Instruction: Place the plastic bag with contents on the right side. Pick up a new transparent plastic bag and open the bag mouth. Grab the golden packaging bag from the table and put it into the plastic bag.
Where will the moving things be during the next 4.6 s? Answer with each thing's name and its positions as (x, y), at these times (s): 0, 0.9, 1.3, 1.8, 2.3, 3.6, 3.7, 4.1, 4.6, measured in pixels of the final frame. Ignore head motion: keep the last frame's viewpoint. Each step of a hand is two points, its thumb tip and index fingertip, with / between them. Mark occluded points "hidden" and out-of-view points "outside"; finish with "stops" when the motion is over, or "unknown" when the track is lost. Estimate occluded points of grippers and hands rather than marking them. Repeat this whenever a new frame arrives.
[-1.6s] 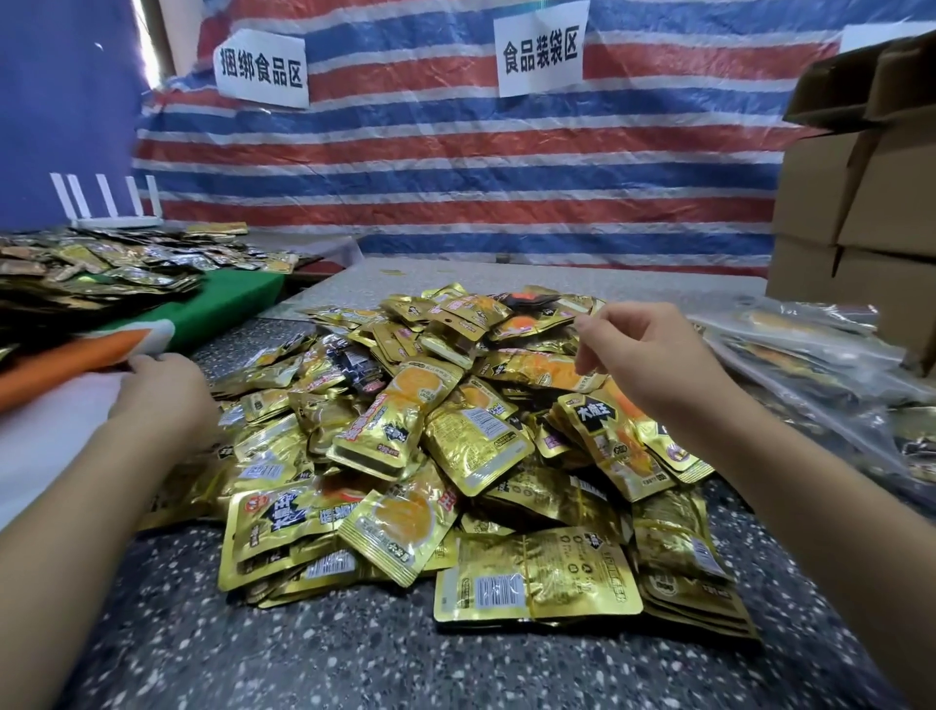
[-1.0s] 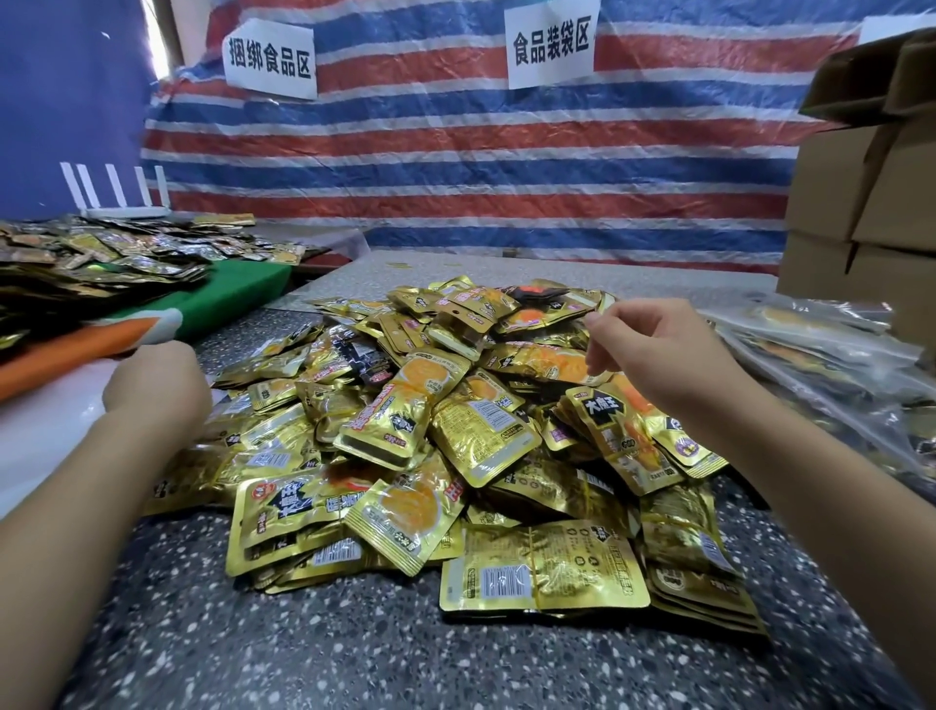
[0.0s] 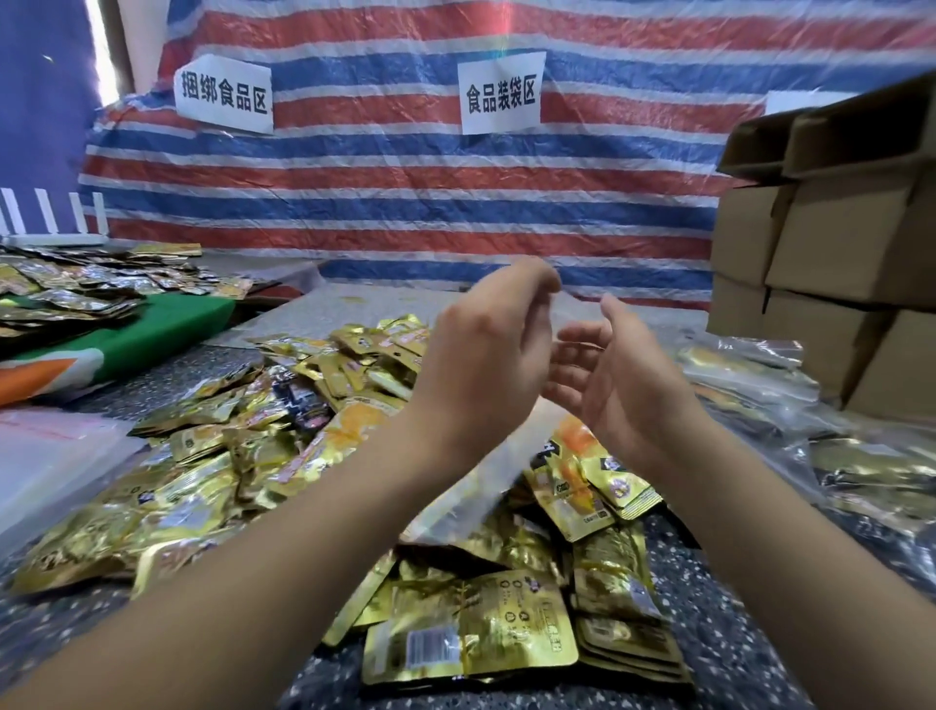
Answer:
clear zip bag: (490, 476) (602, 301) (584, 330) (590, 347) (559, 320) (528, 335) (517, 341) (491, 428) (380, 447)
golden snack packet bundle: (473, 415) (473, 415) (473, 415) (473, 415) (473, 415) (473, 415) (473, 415) (473, 415) (470, 388)
left hand: (534, 300)/(545, 293) (542, 312)/(535, 351) (536, 324)/(530, 364) (546, 334)/(533, 376) (485, 301)/(478, 332) (455, 150)/(423, 252) (451, 165)/(413, 265) (387, 206)/(374, 277) (411, 210)/(376, 292)
right hand: (596, 295)/(555, 334) (543, 332)/(537, 357) (537, 341)/(528, 357) (540, 360)/(527, 368) (623, 304)/(630, 330) (640, 258)/(625, 276) (608, 294)/(581, 344) (559, 333)/(569, 409) (455, 420)/(436, 385)

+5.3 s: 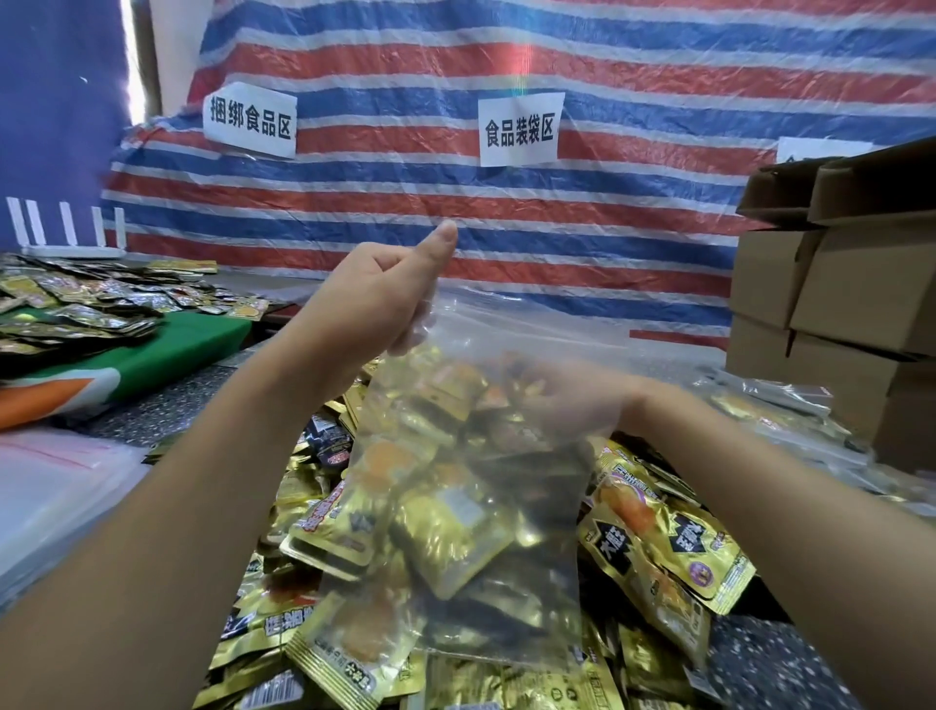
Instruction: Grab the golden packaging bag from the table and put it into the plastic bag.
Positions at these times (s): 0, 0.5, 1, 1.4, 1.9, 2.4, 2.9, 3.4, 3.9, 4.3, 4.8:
clear zip bag: (475, 476) (494, 498) (523, 528) (509, 508) (508, 498) (510, 489) (541, 544) (538, 489) (525, 442) (539, 450) (526, 470)
golden snack packet bundle: (526, 403) (666, 288) (660, 285) (681, 246) (621, 327) (603, 416) (635, 509) (609, 463) (548, 603) (580, 627) (542, 611)
left hand: (456, 230)/(419, 317) (504, 262)/(454, 353) (527, 333)/(471, 370) (529, 326)/(472, 366) (506, 278)/(465, 341) (502, 243)/(467, 330) (575, 300)/(520, 368) (527, 227)/(477, 316) (497, 163)/(476, 281) (514, 166)/(495, 265) (505, 239)/(459, 317)
right hand: (505, 387)/(497, 389) (680, 252)/(646, 266) (659, 256)/(638, 231) (676, 220)/(670, 199) (597, 319)/(582, 273) (578, 392)/(554, 367) (578, 472)/(579, 467) (556, 373)/(598, 438) (581, 334)/(613, 376) (593, 283)/(608, 341) (657, 311)/(659, 356)

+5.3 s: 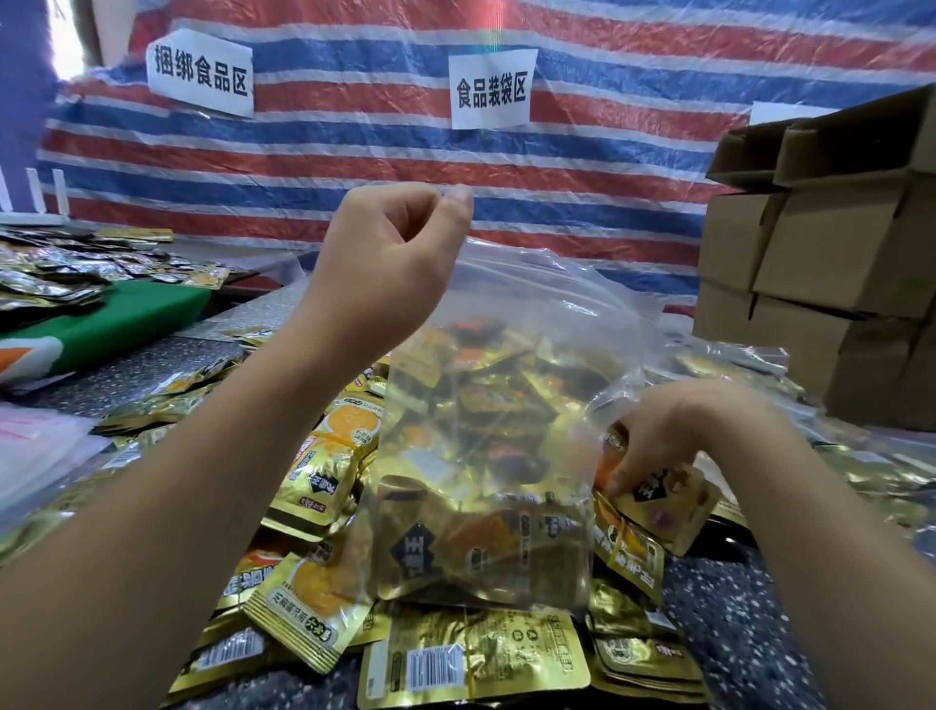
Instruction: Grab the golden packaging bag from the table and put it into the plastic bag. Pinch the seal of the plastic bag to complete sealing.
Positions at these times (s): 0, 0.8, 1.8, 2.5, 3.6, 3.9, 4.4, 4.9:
clear zip bag: (490, 425) (506, 440) (497, 430) (497, 440) (503, 447) (505, 443) (508, 421) (536, 411)
golden snack packet bundle: (475, 550) (479, 544) (481, 537) (481, 538) (486, 541) (490, 543) (485, 541) (510, 535)
golden snack packet bundle with purple marks: (651, 490) (694, 177) (611, 270) (603, 341) (620, 376) (626, 371) (541, 444) (563, 433)
left hand: (456, 186)/(420, 270) (496, 239)/(472, 299) (482, 230)/(498, 238) (501, 248)/(526, 231) (526, 263)/(553, 242) (524, 255)/(547, 236) (497, 208)/(516, 206) (485, 220)/(501, 260)
right hand: (602, 491)/(625, 458) (677, 172)/(664, 168) (610, 292)/(579, 260) (582, 357)/(573, 344) (597, 385)/(599, 386) (596, 374)/(593, 376) (561, 280)/(583, 324) (580, 272)/(601, 283)

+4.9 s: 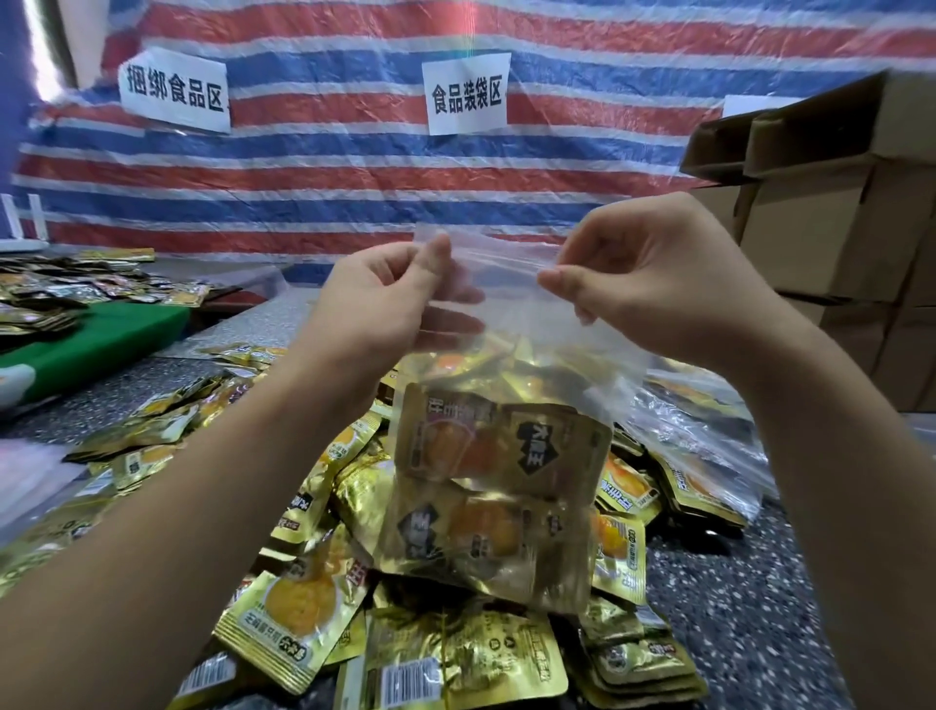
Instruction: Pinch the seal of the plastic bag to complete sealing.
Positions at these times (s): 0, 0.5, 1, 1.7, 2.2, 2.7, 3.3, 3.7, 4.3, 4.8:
clear zip bag: (505, 417) (498, 410) hidden hidden hidden hidden hidden hidden hidden (428, 367)
golden snack packet bundle: (483, 545) (473, 544) (468, 547) (479, 550) (469, 554) (457, 563) (405, 537) (383, 513) (383, 503) (391, 519)
golden snack packet bundle with purple marks: (500, 444) (507, 456) (511, 460) (523, 468) (519, 464) (510, 466) (453, 436) (431, 417) (426, 407) (431, 434)
left hand: (442, 228)/(462, 267) (481, 210)/(506, 258) (487, 177)/(505, 231) (492, 185)/(516, 248) (496, 166)/(516, 235) (493, 170)/(495, 237) (415, 138)/(426, 215) (365, 132)/(385, 202) (347, 126)/(370, 195) (401, 188)/(406, 246)
right hand: (540, 276)/(562, 285) (507, 234)/(529, 272) (512, 202)/(521, 256) (511, 221)/(531, 264) (510, 193)/(527, 249) (512, 212)/(519, 255) (517, 233)/(543, 271) (538, 255)/(578, 292) (573, 257)/(603, 292) (496, 350)/(523, 350)

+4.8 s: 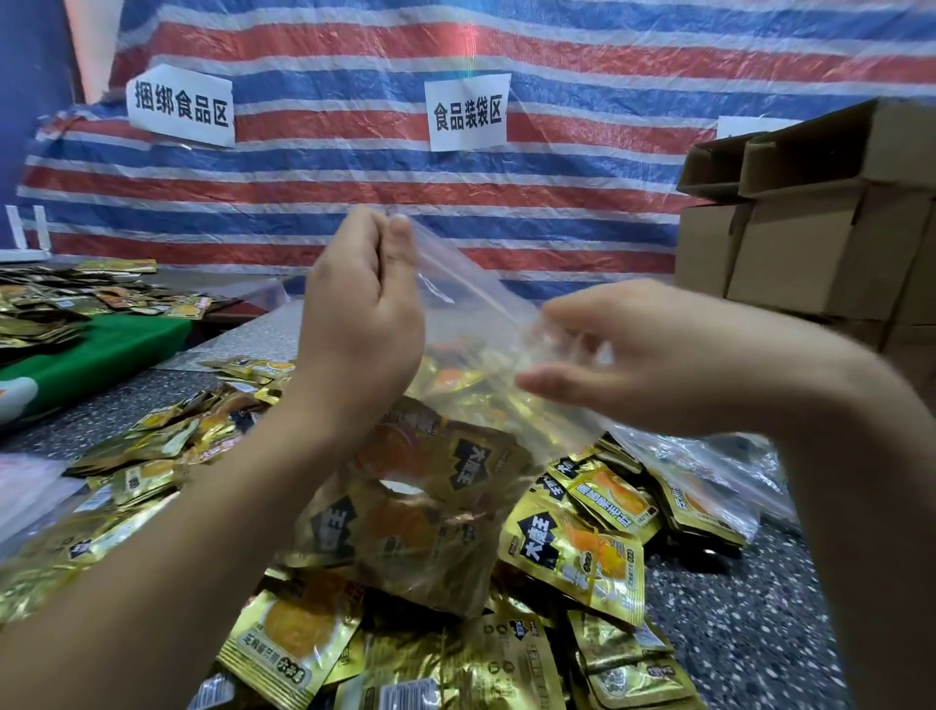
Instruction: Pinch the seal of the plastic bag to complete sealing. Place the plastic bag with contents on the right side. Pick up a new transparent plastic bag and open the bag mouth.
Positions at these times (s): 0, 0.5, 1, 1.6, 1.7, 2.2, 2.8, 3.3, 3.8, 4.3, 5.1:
clear zip bag: (439, 417) (432, 427) (505, 351) (680, 379) (683, 377) (715, 386) stops
golden snack packet bundle: (392, 539) (404, 509) (481, 404) hidden hidden hidden hidden hidden hidden hidden hidden
golden snack packet bundle with purple marks: (431, 454) (455, 428) (474, 333) hidden hidden hidden hidden hidden hidden hidden hidden
clear zip bag with red line: hidden hidden hidden hidden hidden hidden outside outside outside outside (519, 346)
left hand: (405, 215)/(409, 269) (456, 229)/(447, 259) (432, 281)/(409, 257) (457, 292)/(457, 300) (459, 293)/(459, 308) (459, 308)/(463, 298) (359, 359)/(354, 365) (77, 457)/outside outside outside (531, 331)/(533, 316)
right hand: (496, 373)/(522, 372) (462, 369)/(476, 404) (549, 314)/(543, 321) (658, 370)/(644, 383) (663, 368)/(646, 381) (620, 322)/(590, 332) (451, 314)/(485, 379) (399, 376)/(456, 429) (396, 378)/(448, 433) (399, 376)/(449, 436) (540, 303)/(530, 311)

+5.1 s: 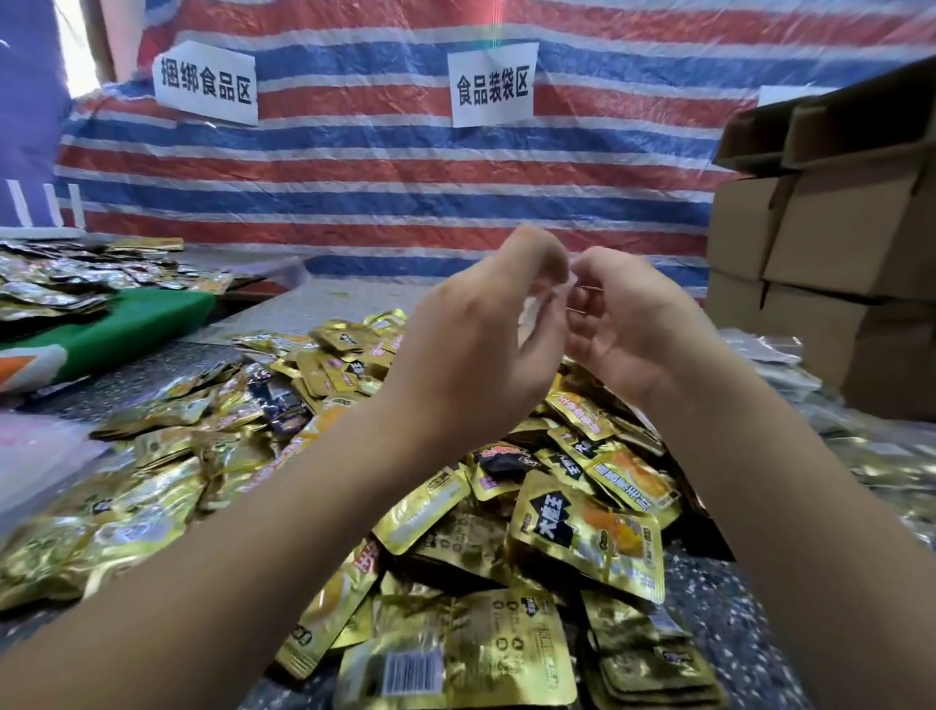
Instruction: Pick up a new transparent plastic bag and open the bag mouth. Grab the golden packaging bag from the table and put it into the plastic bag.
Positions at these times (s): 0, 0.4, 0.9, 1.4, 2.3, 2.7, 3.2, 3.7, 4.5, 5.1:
clear zip bag with red line: (538, 315) (505, 408) (542, 325) (559, 321) (546, 340) (542, 311) (551, 328) (553, 315) (444, 252) (396, 194)
golden snack packet bundle with barcode: (424, 507) (424, 507) (424, 507) (424, 507) (424, 507) (424, 507) (424, 507) (424, 507) (424, 507) (415, 456)
left hand: (551, 297)/(554, 282) (509, 283)/(523, 263) (511, 243)/(516, 272) (529, 283)/(508, 325) (526, 333)/(521, 364) (464, 277)/(471, 317) (493, 240)/(501, 211) (501, 277)/(488, 303) (335, 98)/(322, 204) (262, 72)/(279, 141)
right hand: (562, 272)/(551, 280) (541, 269)/(552, 320) (553, 259)/(538, 277) (513, 286)/(512, 305) (511, 307)/(508, 331) (559, 276)/(571, 295) (585, 273)/(597, 295) (603, 238)/(595, 276) (439, 433)/(428, 429) (430, 431)/(438, 429)

